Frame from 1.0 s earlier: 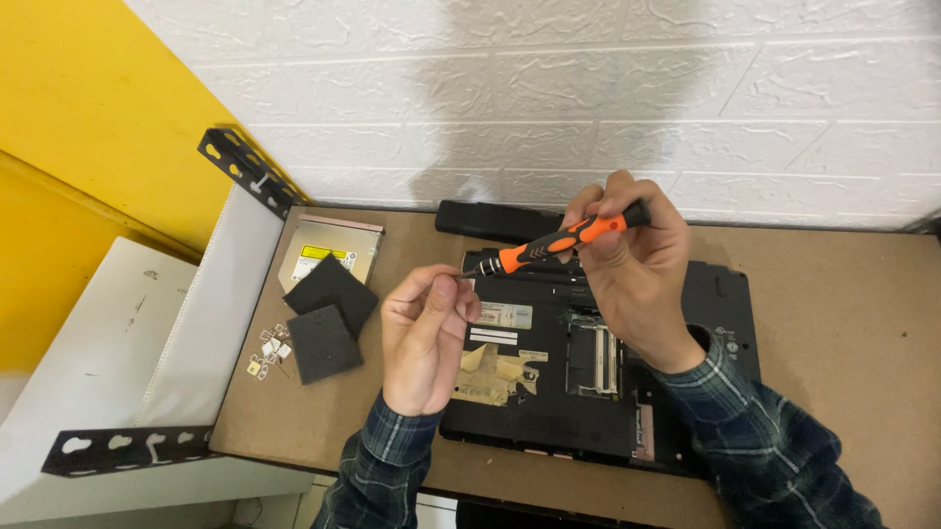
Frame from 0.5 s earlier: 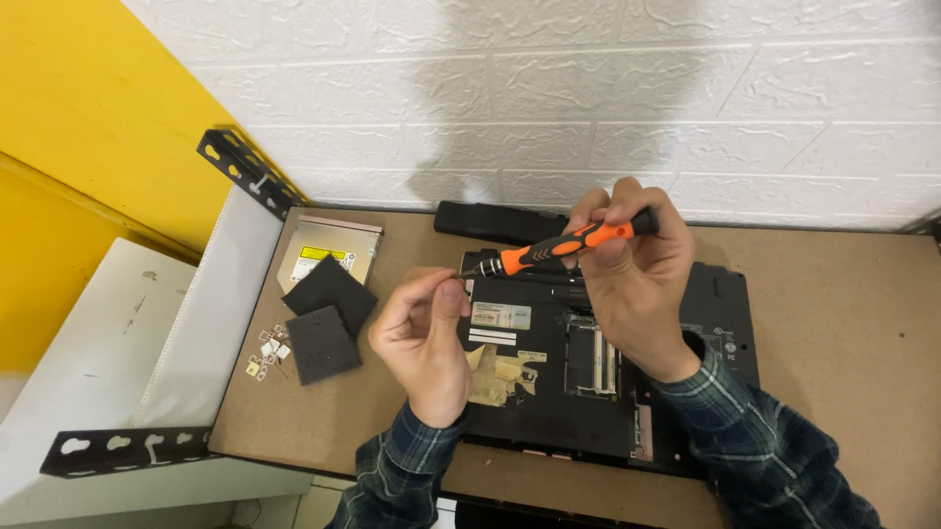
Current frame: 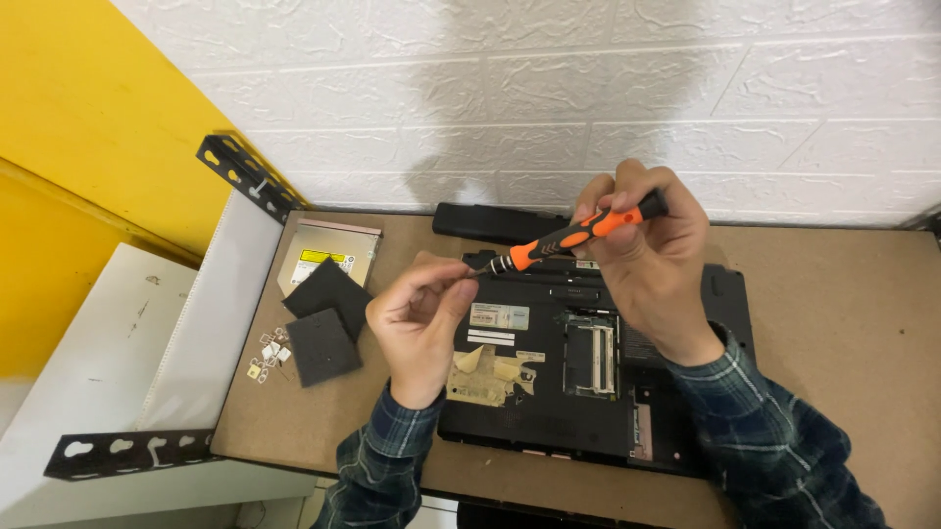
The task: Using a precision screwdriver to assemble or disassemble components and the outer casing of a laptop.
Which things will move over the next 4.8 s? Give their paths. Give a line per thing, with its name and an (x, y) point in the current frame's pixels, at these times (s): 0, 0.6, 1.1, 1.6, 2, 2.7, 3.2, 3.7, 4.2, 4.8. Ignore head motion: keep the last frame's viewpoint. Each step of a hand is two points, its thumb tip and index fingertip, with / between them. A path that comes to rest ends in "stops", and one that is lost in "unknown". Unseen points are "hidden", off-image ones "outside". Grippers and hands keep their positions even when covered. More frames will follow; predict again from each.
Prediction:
orange and black precision screwdriver: (573, 237) (648, 208) (652, 203) (631, 209) (606, 201) (539, 170) (485, 203) (470, 217) (468, 222) (630, 241)
left hand: (478, 277)/(467, 264) (626, 253)/(621, 193) (674, 228)/(668, 209) (658, 224)/(638, 204) (628, 208)/(608, 198) (568, 187)/(547, 167) (517, 214)/(498, 201) (508, 227)/(484, 214) (508, 233)/(481, 216) (664, 270)/(647, 248)
right hand: (619, 223)/(619, 211) (642, 196)/(653, 184) (657, 213)/(668, 172) (684, 228)/(680, 226) (651, 247)/(663, 255) (694, 226)/(698, 229) (743, 223)/(741, 231) (758, 232)/(755, 240) (758, 233)/(757, 243) (744, 224)/(745, 232)

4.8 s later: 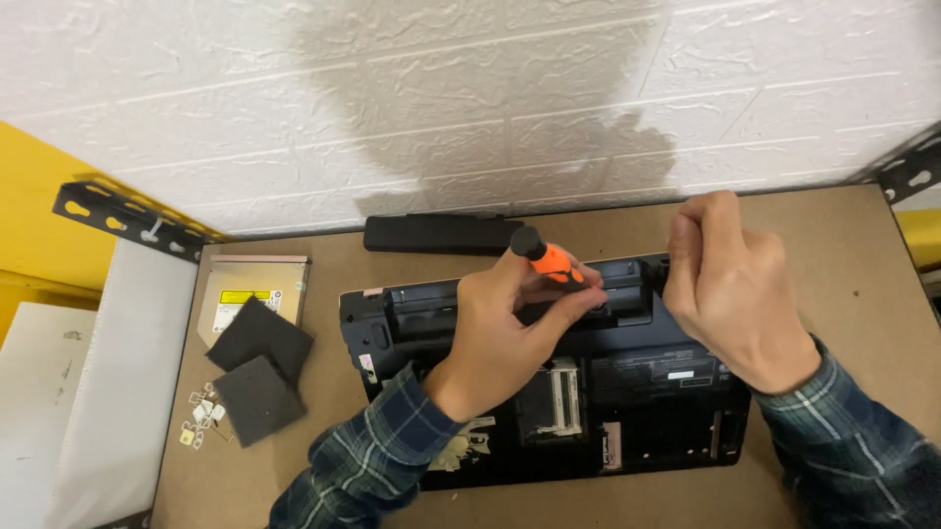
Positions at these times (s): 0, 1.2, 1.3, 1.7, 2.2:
orange and black precision screwdriver: (559, 269) (586, 257) (586, 254) (586, 251) (593, 259)
left hand: (599, 300)/(578, 276) (601, 276)/(592, 250) (600, 273)/(593, 246) (598, 272)/(594, 242) (618, 286)/(595, 274)
right hand: (687, 222)/(689, 231) (625, 212)/(627, 217) (624, 213)/(626, 219) (612, 208)/(609, 211) (574, 272)/(568, 238)

